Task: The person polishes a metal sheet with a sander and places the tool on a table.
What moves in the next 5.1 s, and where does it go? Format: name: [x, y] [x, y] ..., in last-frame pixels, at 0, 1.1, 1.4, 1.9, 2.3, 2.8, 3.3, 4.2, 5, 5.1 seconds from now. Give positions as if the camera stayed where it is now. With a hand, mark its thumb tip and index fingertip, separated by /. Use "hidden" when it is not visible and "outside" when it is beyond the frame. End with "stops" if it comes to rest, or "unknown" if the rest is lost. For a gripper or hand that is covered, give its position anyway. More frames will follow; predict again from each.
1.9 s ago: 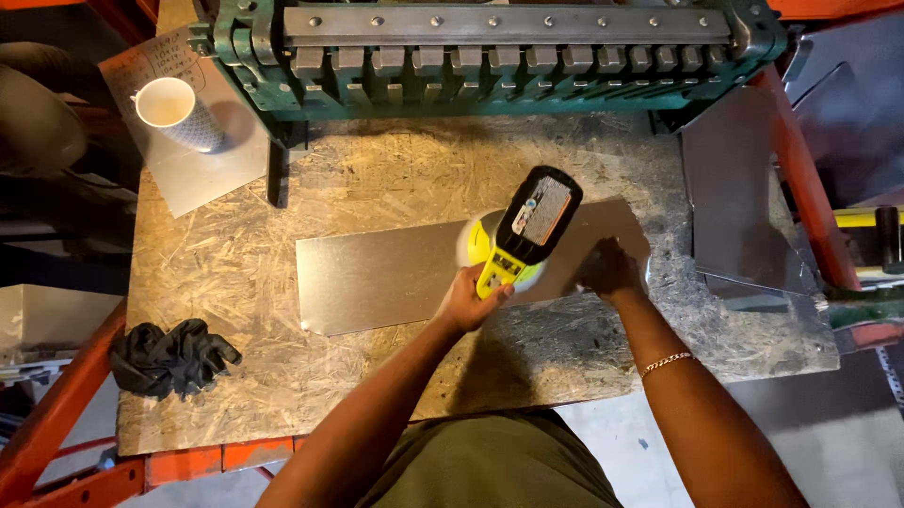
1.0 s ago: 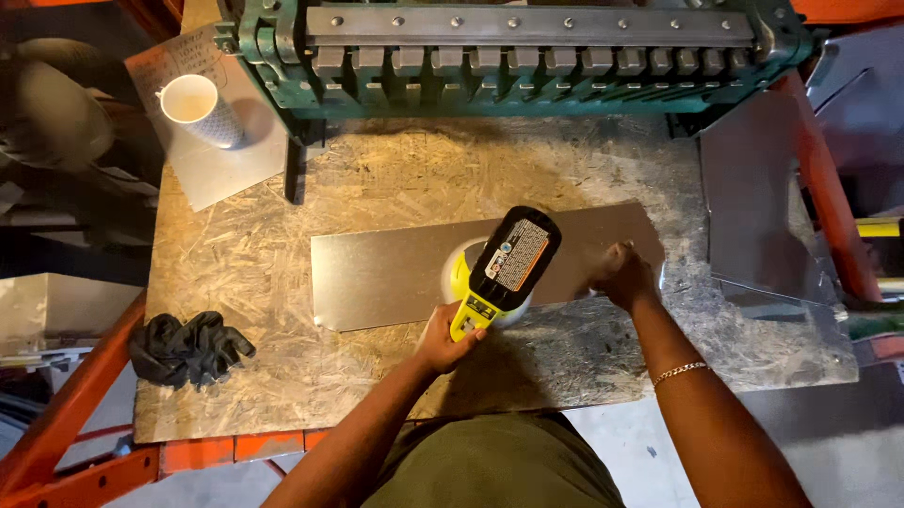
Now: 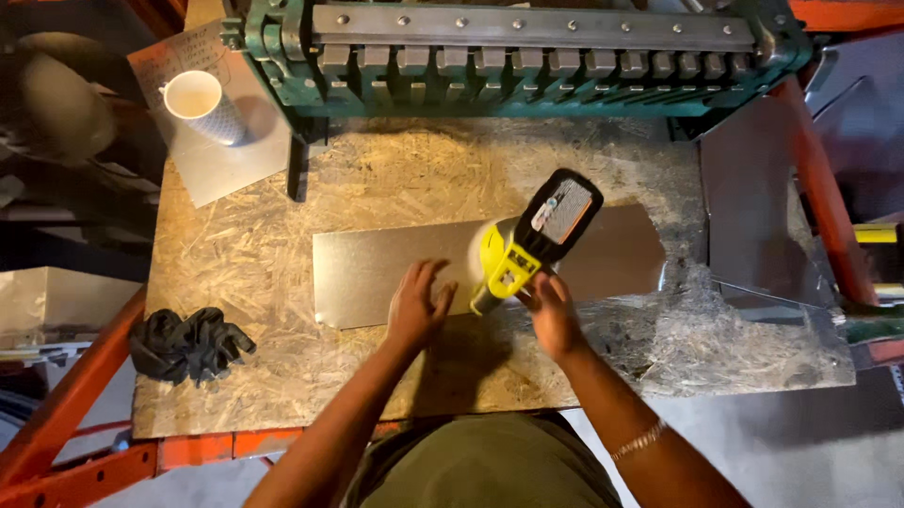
yellow and black cordless sander: [533, 243] [549, 261] [600, 253] [652, 242] [633, 231] [575, 233] [571, 252] [665, 234] [584, 227] [574, 227]
left hand: [453, 284]/[447, 261] [370, 268]/[356, 267] [373, 266]/[356, 267] stops
right hand: [538, 276]/[526, 256] [542, 301]/[546, 325] [591, 283]/[584, 304] [639, 261]/[656, 275] [626, 249]/[626, 257] [562, 264]/[554, 292] [576, 289]/[578, 307] [666, 264]/[653, 284] [584, 257]/[581, 282] [574, 255]/[579, 285]

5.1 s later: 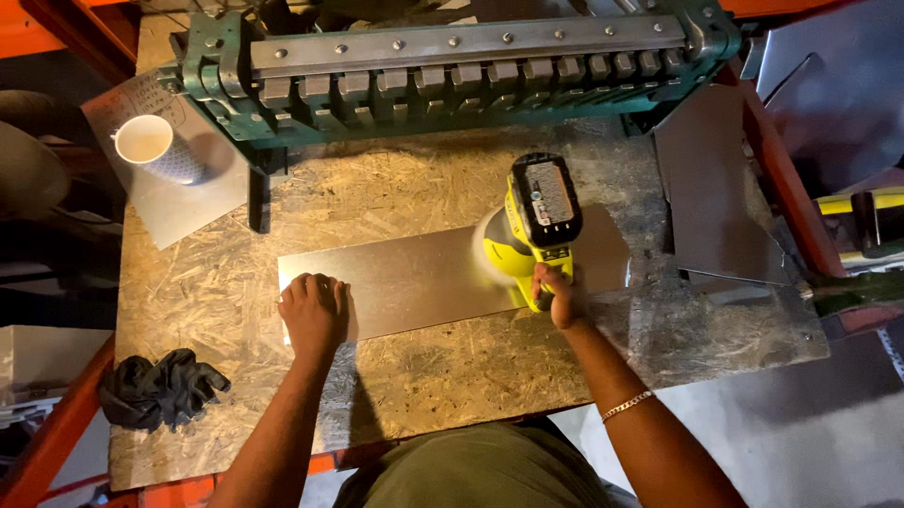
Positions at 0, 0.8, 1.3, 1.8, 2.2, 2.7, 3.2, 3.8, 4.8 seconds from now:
yellow and black cordless sander: [531, 230] [600, 219] [589, 224] [523, 238] [471, 242] [431, 255] [453, 251] [474, 232] [375, 243]
left hand: [342, 285]/[324, 286] [341, 286]/[324, 287] [341, 286]/[323, 287] [340, 286]/[323, 287] [339, 286]/[324, 287] [354, 278]/[348, 279] [490, 296]/[449, 290] [483, 280]/[466, 280] [384, 287]/[375, 290]
right hand: [534, 258]/[543, 287] [608, 245]/[598, 268] [591, 249]/[583, 276] [515, 273]/[518, 298] [470, 276]/[478, 303] [432, 298]/[442, 313] [444, 316]/[454, 309] [587, 275]/[592, 262] [568, 294]/[594, 274]

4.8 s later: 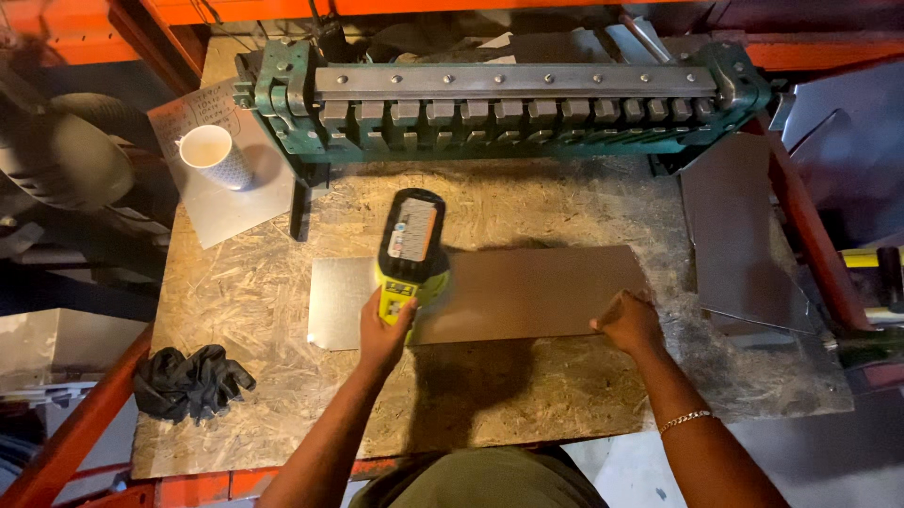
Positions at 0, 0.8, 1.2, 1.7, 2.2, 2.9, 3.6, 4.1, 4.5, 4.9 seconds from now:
yellow and black cordless sander: [411, 257] [349, 269] [336, 269] [298, 271] [316, 272] [319, 259] [328, 298] [330, 295] [360, 270] [363, 315]
left hand: [416, 299]/[407, 302] [357, 308]/[349, 316] [343, 304]/[336, 312] [311, 300]/[307, 311] [325, 306]/[318, 315] [343, 293]/[331, 301] [333, 344]/[324, 349] [340, 337]/[330, 343] [364, 312]/[356, 320] [376, 368]/[364, 365]
right hand: [591, 323]/[617, 306] [566, 304]/[578, 286] [577, 317]/[613, 282] [582, 337]/[611, 281] stops

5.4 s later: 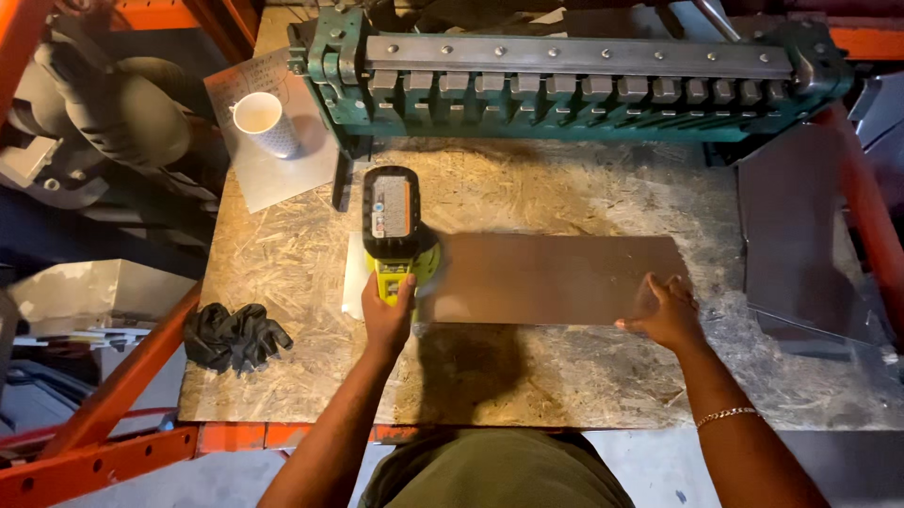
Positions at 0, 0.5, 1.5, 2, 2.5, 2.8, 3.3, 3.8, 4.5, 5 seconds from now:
yellow and black cordless sander: [395, 233] [429, 279] [482, 244] [469, 279] [380, 257] [359, 242] [425, 225] [510, 221] [500, 241] [392, 250]
left hand: [406, 273]/[398, 282] [436, 331]/[425, 332] [485, 292]/[473, 298] [459, 329]/[441, 323] [379, 299]/[366, 303] [367, 277]/[359, 286] [430, 269]/[419, 271] [511, 267]/[495, 270] [503, 291]/[482, 282] [406, 296]/[396, 301]

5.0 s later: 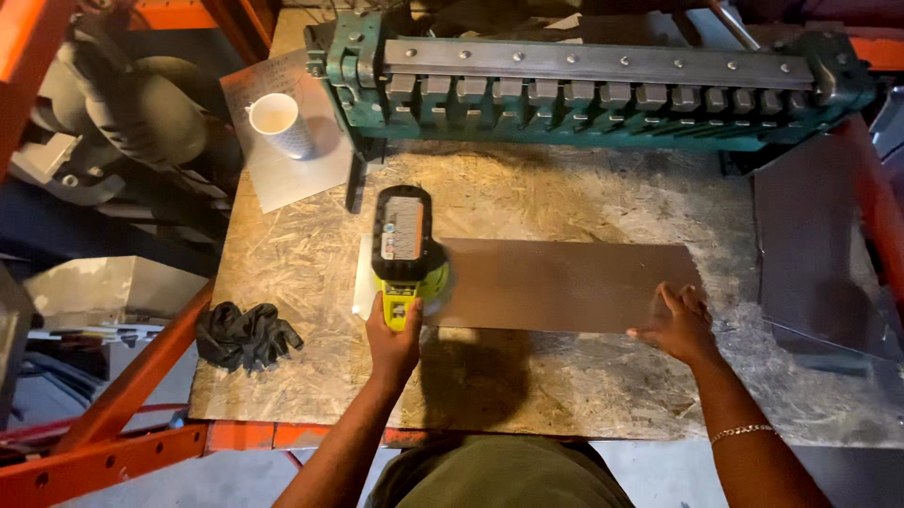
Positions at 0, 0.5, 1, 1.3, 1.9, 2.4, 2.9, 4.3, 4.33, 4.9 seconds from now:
yellow and black cordless sander: [405, 254] [374, 275] [442, 275] [488, 274] [555, 275] [554, 288] [493, 278] [704, 270] [704, 267] [626, 256]
left hand: [418, 300]/[408, 305] [397, 318]/[385, 327] [445, 325]/[434, 328] [485, 325]/[471, 326] [561, 337]/[538, 317] [393, 291]/[389, 281] [400, 267]/[390, 273] stops
right hand: [630, 335]/[663, 284] [632, 335]/[665, 284] [630, 334]/[663, 283] [627, 337]/[661, 283] [571, 335]/[592, 324] [544, 327]/[543, 353] [496, 322]/[500, 342] [709, 298]/[693, 313] [707, 294]/[693, 308] [623, 283]/[611, 301]

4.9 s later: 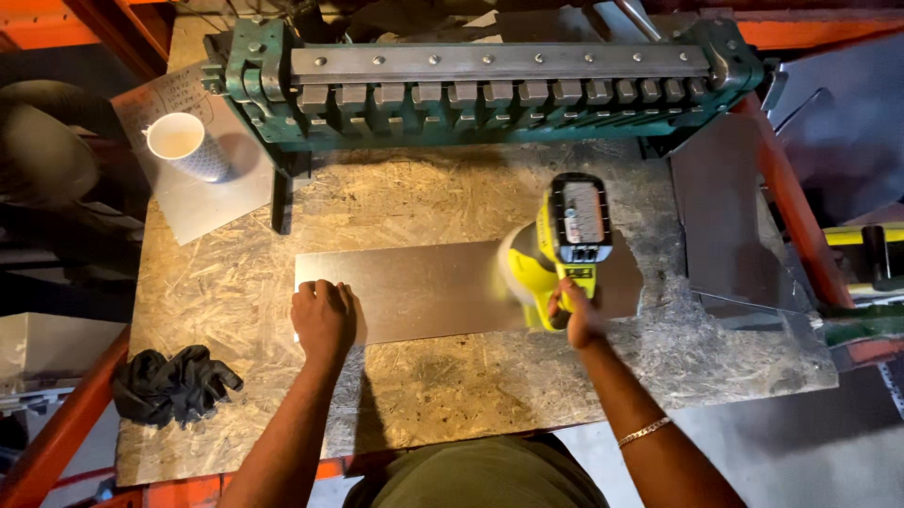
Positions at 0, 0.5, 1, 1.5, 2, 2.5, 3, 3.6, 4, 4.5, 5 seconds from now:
yellow and black cordless sander: [564, 248] [494, 249] [554, 247] [634, 245] [607, 282] [529, 277] [466, 274] [582, 255] [646, 246] [563, 248] [473, 253]
right hand: [564, 275]/[556, 294] [502, 283]/[504, 301] [564, 276]/[563, 287] [641, 265]/[628, 282] [614, 314]/[601, 328] [533, 314]/[533, 331] [484, 312]/[489, 330] [595, 283]/[609, 286] [643, 262]/[637, 278] [563, 276]/[563, 291] [482, 286]/[483, 302]

